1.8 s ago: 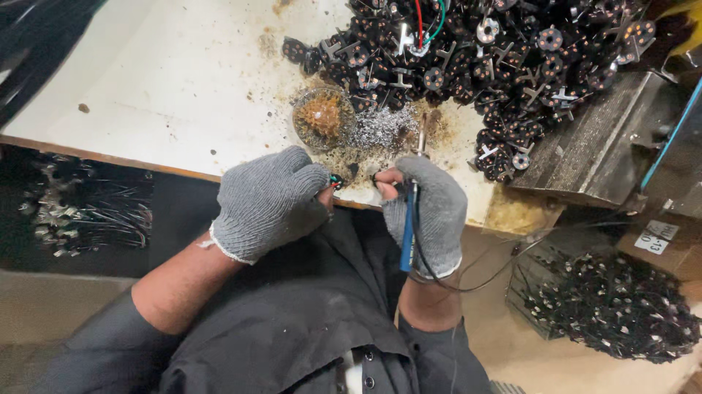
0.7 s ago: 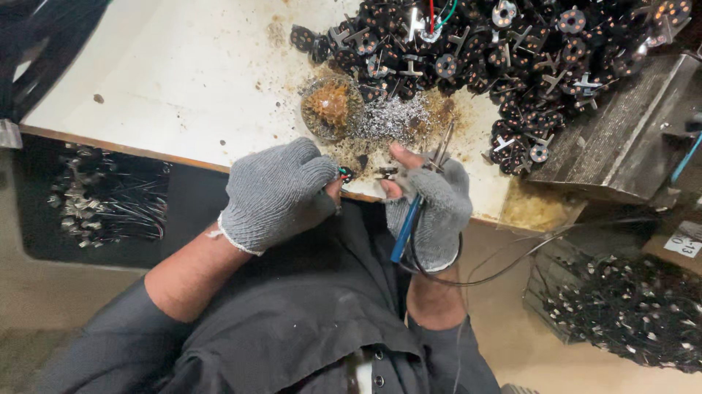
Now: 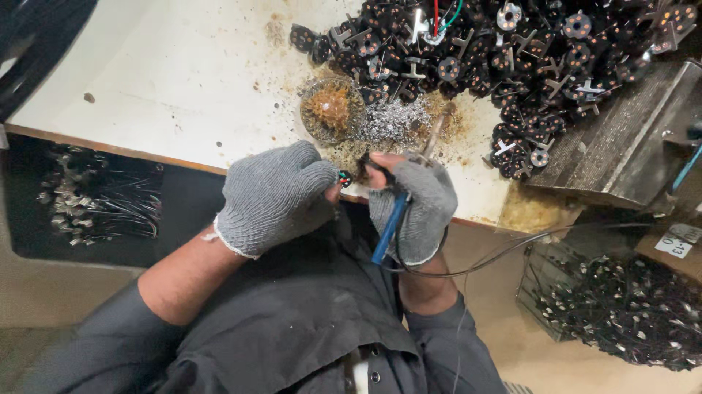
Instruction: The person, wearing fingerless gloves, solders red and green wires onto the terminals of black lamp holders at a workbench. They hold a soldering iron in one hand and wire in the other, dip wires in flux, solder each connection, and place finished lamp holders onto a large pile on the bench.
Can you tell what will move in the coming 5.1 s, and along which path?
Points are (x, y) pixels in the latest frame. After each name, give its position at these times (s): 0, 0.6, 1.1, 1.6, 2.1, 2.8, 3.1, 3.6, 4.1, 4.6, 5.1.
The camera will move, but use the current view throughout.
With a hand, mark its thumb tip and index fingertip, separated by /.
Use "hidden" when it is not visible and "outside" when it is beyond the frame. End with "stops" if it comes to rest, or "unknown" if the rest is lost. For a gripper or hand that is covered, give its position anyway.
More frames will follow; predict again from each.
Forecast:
small round black connector: (366, 166) (359, 174) stops
right hand: (371, 172)/(377, 159) (368, 177)/(406, 162) (364, 183)/(377, 174) (359, 182)/(381, 170) (368, 182)/(374, 175) (369, 180)/(370, 170) (370, 177)/(396, 169) (371, 179)/(369, 172) (369, 174)/(368, 173) (376, 173)/(368, 171) (389, 175)/(369, 170)

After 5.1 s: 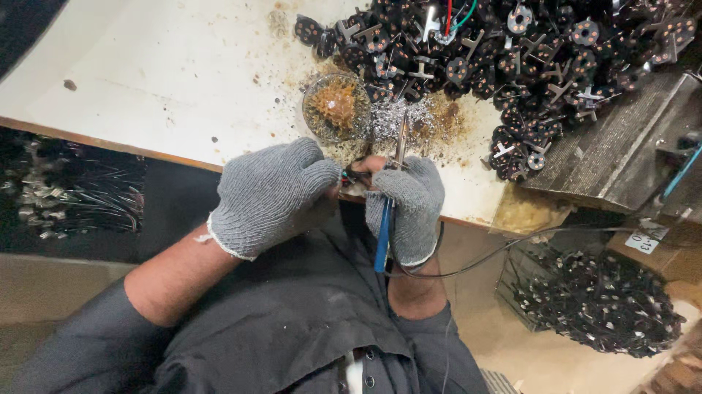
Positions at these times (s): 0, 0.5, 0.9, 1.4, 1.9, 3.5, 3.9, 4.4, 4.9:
blue-handled soldering iron: (391, 200) (404, 198) (428, 221) (412, 232) (404, 241) (396, 193) (410, 204) (398, 180) (408, 200)
black cable with red and green wires and round connector: (343, 178) (343, 177) (343, 180) (341, 182) (344, 182) (335, 180) (313, 172) hidden hidden
small round black connector: (354, 174) (360, 176) (375, 187) (370, 190) (388, 158) stops
left hand: (330, 201)/(322, 185) (329, 195)/(329, 180) (331, 200)/(333, 178) (330, 201)/(331, 185) (329, 202)/(333, 186) (325, 178)/(322, 170) (230, 206)/(234, 189) (363, 171)/(387, 163) (324, 185)/(329, 156)
right hand: (387, 174)/(365, 168) (371, 175)/(380, 171) (408, 223)/(412, 195) (392, 262)/(379, 210) (373, 238)/(376, 221) (355, 186)/(361, 170) (365, 171)/(377, 162) (367, 154)/(393, 144) (358, 179)/(379, 161)

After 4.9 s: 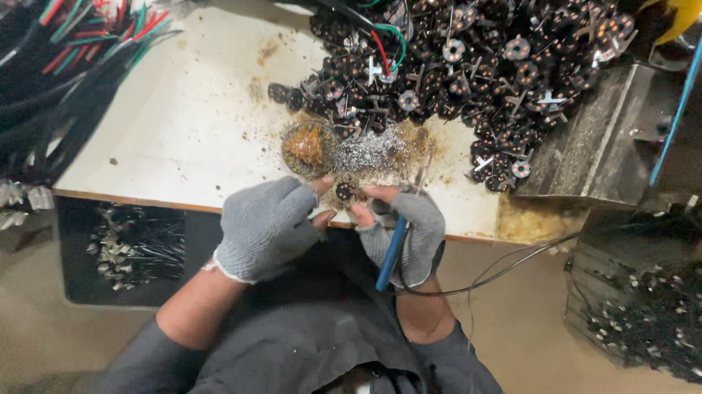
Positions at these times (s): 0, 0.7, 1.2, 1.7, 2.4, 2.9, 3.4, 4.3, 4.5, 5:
blue-handled soldering iron: (403, 222) (418, 233) (415, 236) (391, 236) (409, 224) (373, 261) (373, 260) (374, 262) (374, 263) (366, 256)
small round black connector: (344, 192) (344, 212) (344, 217) (332, 228) (314, 225) (322, 207) (328, 206) (331, 204) (329, 209) (326, 201)
left hand: (324, 217)/(325, 190) (329, 234)/(330, 220) (336, 253)/(342, 228) (321, 247)/(325, 238) (319, 238)/(328, 221) (324, 217)/(324, 200) (321, 222)/(331, 200) (325, 221)/(331, 201) (330, 218)/(333, 203) (328, 208)/(328, 196)
right hand: (353, 208)/(370, 189) (364, 222)/(394, 209) (358, 226)/(389, 217) (342, 236)/(351, 228) (363, 222)/(377, 200) (354, 262)/(350, 257) (352, 260)/(368, 271) (352, 267)/(351, 258) (352, 261)/(351, 258) (347, 252)/(357, 254)

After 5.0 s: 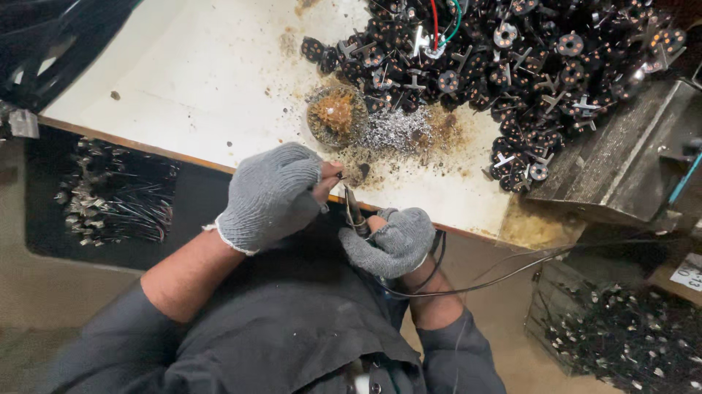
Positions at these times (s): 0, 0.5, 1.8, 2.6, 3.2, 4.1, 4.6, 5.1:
blue-handled soldering iron: (366, 239) (428, 229) (385, 207) (436, 211) (416, 217) (414, 221) (432, 226) (422, 217)
small round black connector: (339, 175) (343, 189) (353, 185) stops
left hand: (337, 184)/(339, 171) (330, 201)/(335, 190) (176, 76)/(166, 66) (297, 220)/(296, 205) (337, 217)/(331, 203) (345, 225)/(338, 200) (333, 215)/(324, 209) (339, 216)/(329, 205)
right hand: (347, 232)/(358, 235) (403, 217)/(401, 208) (337, 195)/(376, 184) (379, 213)/(433, 197) (358, 208)/(401, 198) (357, 216)/(394, 206) (373, 210)/(386, 202) (357, 213)/(406, 195)

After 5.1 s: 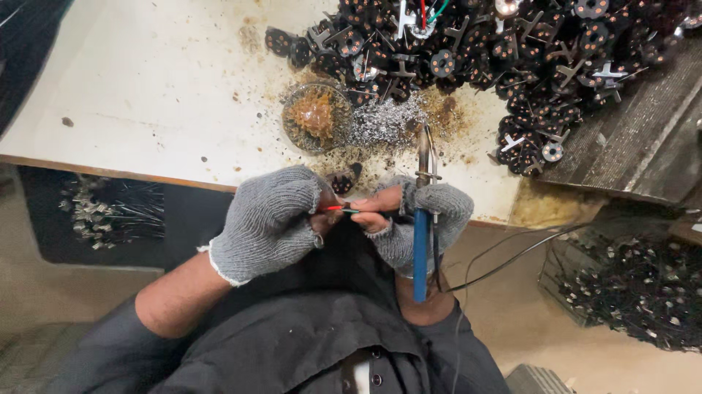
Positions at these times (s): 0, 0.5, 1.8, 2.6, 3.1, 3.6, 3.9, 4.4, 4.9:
blue-handled soldering iron: (422, 214) (422, 222) (383, 209) (392, 227) (396, 246) (381, 249) stops
black cable with red and green wires: (332, 209) (335, 219) (280, 130) (321, 192) (331, 195) stops
left hand: (334, 219)/(322, 208) (340, 228)/(332, 217) (293, 141)/(273, 138) (322, 209)/(305, 189) (328, 209)/(306, 195) stops
right hand: (352, 215)/(404, 193) (354, 215)/(397, 199) (336, 200)/(357, 194) (357, 253)/(379, 200) (366, 239)/(371, 215) (359, 238)/(360, 221) (355, 239)/(356, 222) (357, 239)/(359, 221) (360, 242)/(364, 225)

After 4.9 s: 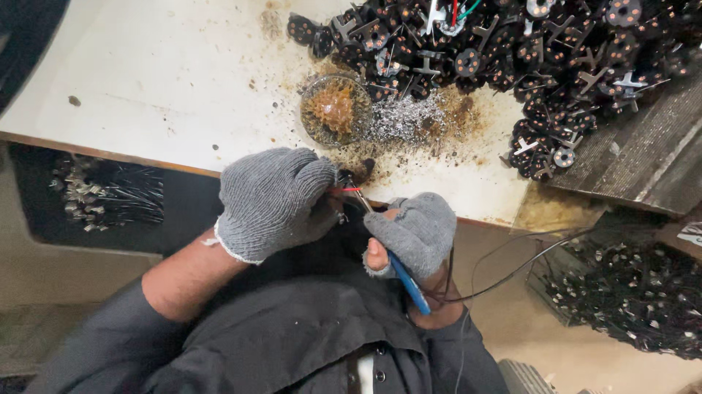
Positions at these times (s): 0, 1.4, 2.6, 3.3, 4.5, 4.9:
blue-handled soldering iron: (389, 248) (414, 219) (403, 211) (405, 216) (413, 210) (414, 214)
left hand: (336, 200)/(318, 190) (334, 196)/(320, 183) (333, 201)/(318, 183) (328, 219)/(323, 194) (331, 204)/(323, 187) (337, 211)/(331, 196)
right hand: (366, 238)/(370, 221) (382, 219)/(397, 200) (342, 222)/(399, 195) (353, 205)/(376, 202) (355, 217)/(411, 194) (361, 207)/(410, 197)

